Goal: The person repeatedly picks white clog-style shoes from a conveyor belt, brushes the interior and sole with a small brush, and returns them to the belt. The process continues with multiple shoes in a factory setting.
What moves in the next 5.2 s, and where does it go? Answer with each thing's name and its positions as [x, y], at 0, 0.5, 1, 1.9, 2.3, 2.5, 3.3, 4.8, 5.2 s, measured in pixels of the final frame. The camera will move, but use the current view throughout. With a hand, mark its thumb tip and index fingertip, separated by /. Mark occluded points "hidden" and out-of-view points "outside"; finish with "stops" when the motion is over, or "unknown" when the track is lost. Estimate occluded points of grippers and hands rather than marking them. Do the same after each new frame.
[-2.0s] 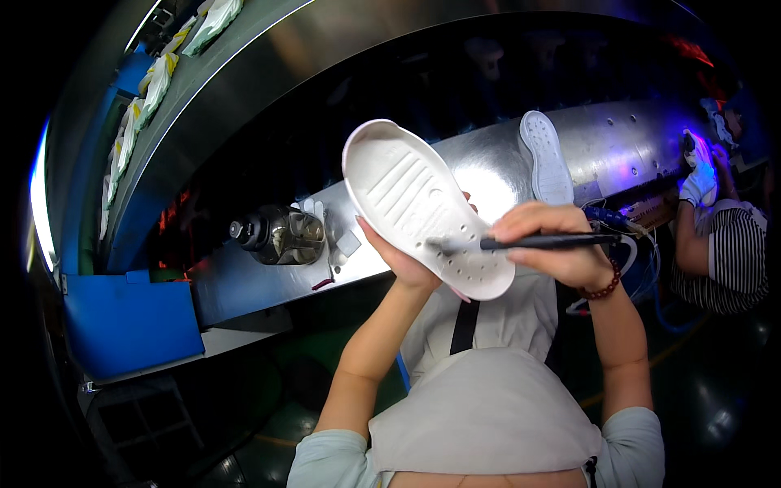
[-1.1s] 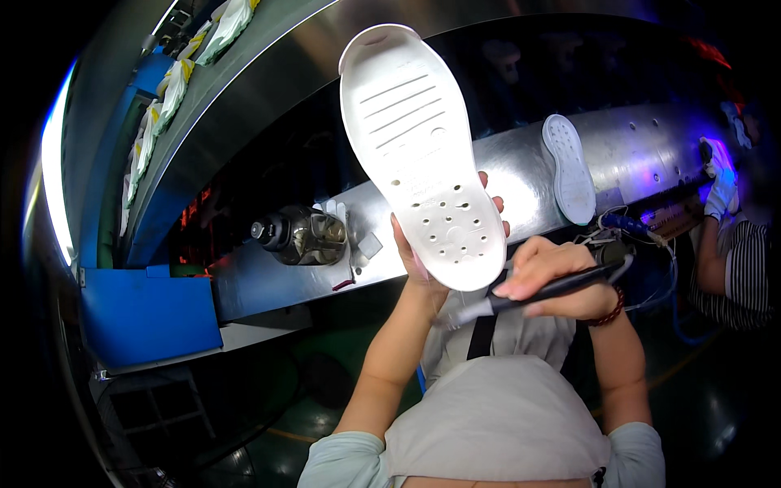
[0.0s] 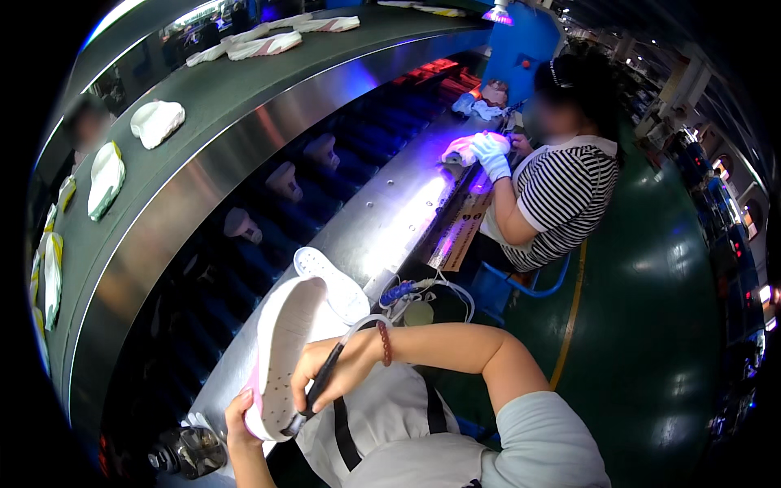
black-handled brush with hose: [320, 383] [336, 376] [359, 380] [350, 433] [352, 423] [331, 386] [326, 375] [325, 399] [373, 400]
white and pink shoe sole: [283, 354] [295, 378] [290, 383] [274, 371] [265, 378] [257, 386] [238, 379] [275, 361] [299, 400]
left hand: [243, 392]/[267, 375] [249, 389]/[281, 383] [231, 397]/[263, 389] [226, 379]/[251, 341] [215, 393]/[240, 348] [209, 398]/[225, 355] [190, 397]/[209, 352] [232, 380]/[266, 364] [257, 393]/[288, 393]
right hand: [323, 410]/[306, 408] [340, 399]/[324, 401] [357, 389]/[340, 387] [335, 425]/[325, 421] [336, 430]/[319, 427] [325, 413]/[311, 407] [326, 382]/[314, 377] [333, 419]/[315, 419] [363, 407]/[350, 411]

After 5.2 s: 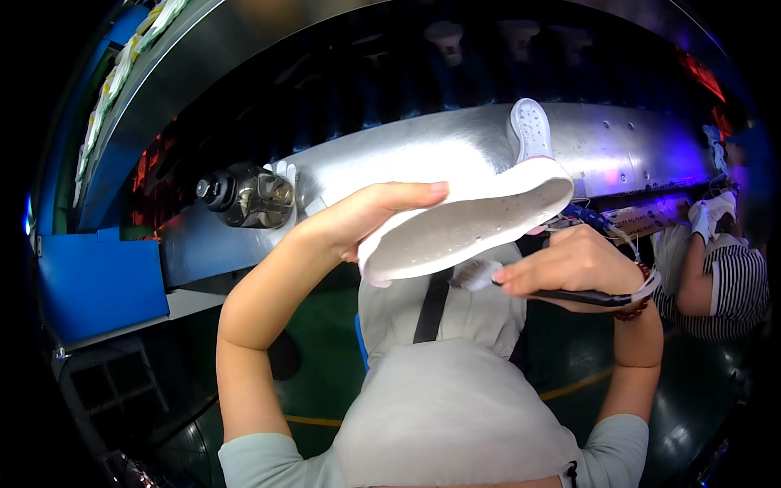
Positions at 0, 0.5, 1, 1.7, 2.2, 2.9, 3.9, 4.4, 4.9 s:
black-handled brush with hose: [549, 292] [576, 253] [557, 172] [586, 228] [556, 219] [537, 212] [562, 203] [541, 156] [559, 183]
white and pink shoe sole: [464, 226] [445, 209] [455, 202] hidden hidden hidden hidden hidden hidden
white and pink shoe sole: hidden hidden hidden hidden hidden hidden [450, 192] [495, 202] [486, 206]
left hand: [445, 182]/[463, 209] [405, 176]/[422, 199] [412, 189]/[447, 195] unknown
right hand: [529, 288]/[518, 282] [554, 260]/[547, 248] [535, 170]/[533, 162] [589, 224]/[584, 216] [553, 210]/[545, 204] [527, 209]/[519, 205] [553, 200]/[552, 189] [520, 153]/[522, 146] [535, 193]/[534, 179]

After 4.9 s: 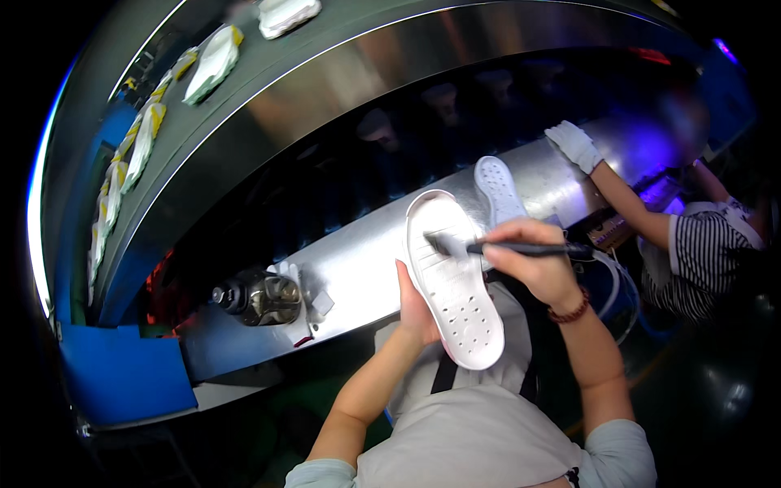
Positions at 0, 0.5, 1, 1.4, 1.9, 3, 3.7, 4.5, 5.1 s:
black-handled brush with hose: [506, 248] [485, 275] [503, 274] [490, 308] [490, 310] [493, 328] [520, 345] [467, 372] [486, 348]
white and pink shoe sole: [454, 281] [446, 284] [450, 284] [427, 271] [376, 262] [462, 255] [435, 308] [394, 275] [375, 268]
left hand: [403, 258]/[466, 249] [385, 265]/[434, 245] [389, 268]/[450, 248] [363, 265]/[425, 232] [320, 269]/[386, 222] [415, 263]/[445, 258] [395, 286]/[425, 292] [343, 251]/[403, 224] [314, 259]/[382, 216]
right hand: [486, 264]/[483, 252] [464, 286]/[458, 273] [488, 288]/[482, 276] [483, 319]/[476, 305] [488, 324]/[481, 313] [488, 345]/[477, 332] [513, 351]/[501, 345] [459, 365]/[453, 361] [476, 357]/[467, 345]

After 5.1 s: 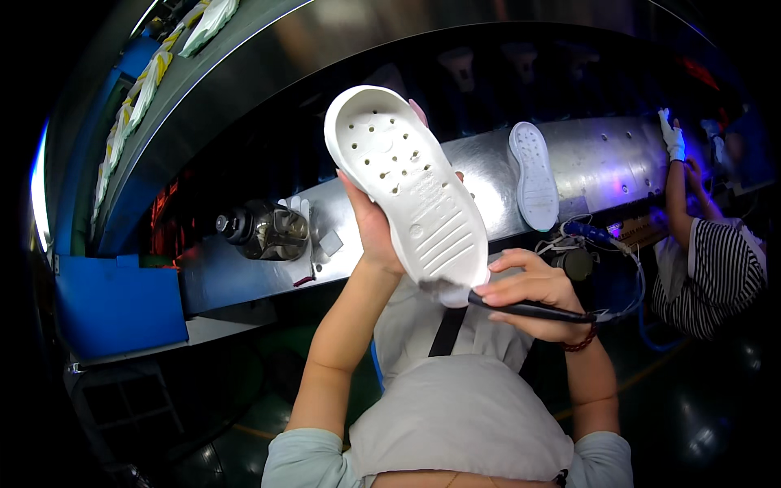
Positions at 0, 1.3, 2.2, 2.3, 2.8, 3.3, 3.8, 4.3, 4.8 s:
black-handled brush with hose: [510, 305] [518, 285] [562, 286] [570, 284] [567, 264] [516, 208] [525, 191] [538, 233] [585, 232]
white and pink shoe sole: [409, 193] [509, 212] [466, 250] [462, 246] [454, 230] [474, 208] [464, 218] [438, 214] outside
left hand: [343, 174]/[424, 142] [447, 187]/[485, 197] [421, 218]/[437, 241] [407, 212]/[430, 238] [394, 209]/[423, 230] [447, 223]/[459, 217] [432, 227]/[445, 230] [394, 215]/[425, 218] outside
right hand: [496, 315]/[491, 297] [505, 300]/[499, 283] [547, 295]/[540, 287] [555, 292]/[547, 282] [555, 279]/[548, 263] [493, 193]/[489, 216] [528, 165]/[517, 185] [555, 215]/[534, 222] [611, 237]/[595, 234]

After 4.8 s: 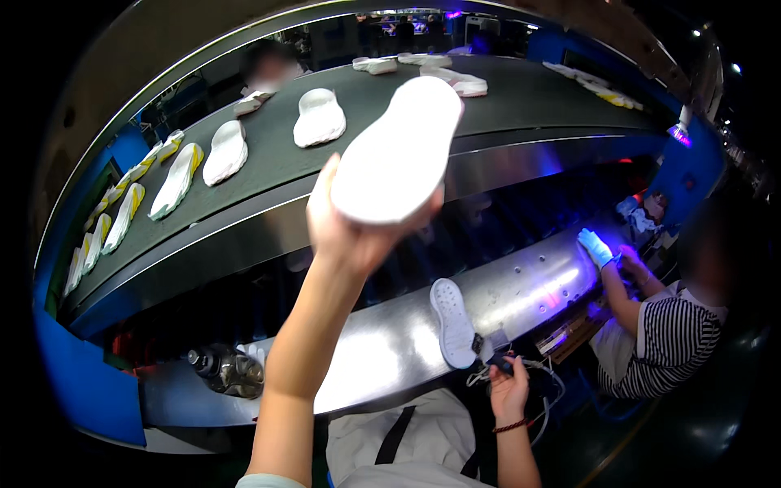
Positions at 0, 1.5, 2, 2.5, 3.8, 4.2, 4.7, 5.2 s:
black-handled brush with hose: [498, 360] [444, 359] [448, 356] [456, 356] [430, 363] [433, 366] [436, 364] [450, 361]
white and pink shoe sole: [458, 83] [451, 82] [480, 145] [382, 357] [359, 385] [361, 380] [359, 379] [363, 360]
left hand: [338, 154]/[399, 137] [453, 104]/[448, 88] [440, 149]/[425, 139] [341, 341]/[390, 329] [405, 325]/[416, 318] [411, 336]/[420, 329] [409, 342]/[417, 336] [394, 357]/[403, 350]
right hand: [522, 358]/[507, 359] [436, 360]/[435, 350] [437, 357]/[437, 347] [445, 355]/[446, 348] [421, 367]/[421, 356] [422, 370]/[421, 359] [427, 368]/[427, 357] [442, 365]/[443, 355]

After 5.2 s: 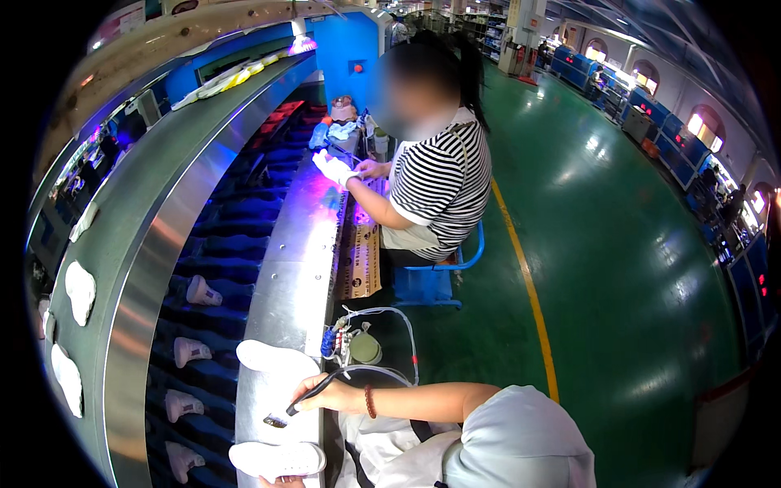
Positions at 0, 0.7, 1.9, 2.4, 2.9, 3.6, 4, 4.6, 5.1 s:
black-handled brush with hose: [301, 399] [305, 392] [326, 386] [322, 393] [313, 401] [325, 393] [325, 382] [305, 395] [257, 428]
white and pink shoe sole: [277, 459] [286, 481] [286, 481] [286, 481] [286, 481] [286, 474] outside outside [290, 467]
right hand: [300, 408]/[293, 402] [304, 398]/[297, 390] [320, 394]/[314, 387] [322, 400]/[317, 396] [310, 408]/[303, 402] [318, 401]/[313, 395] [316, 391]/[311, 385] [306, 398]/[296, 393] [257, 434]/[250, 430]

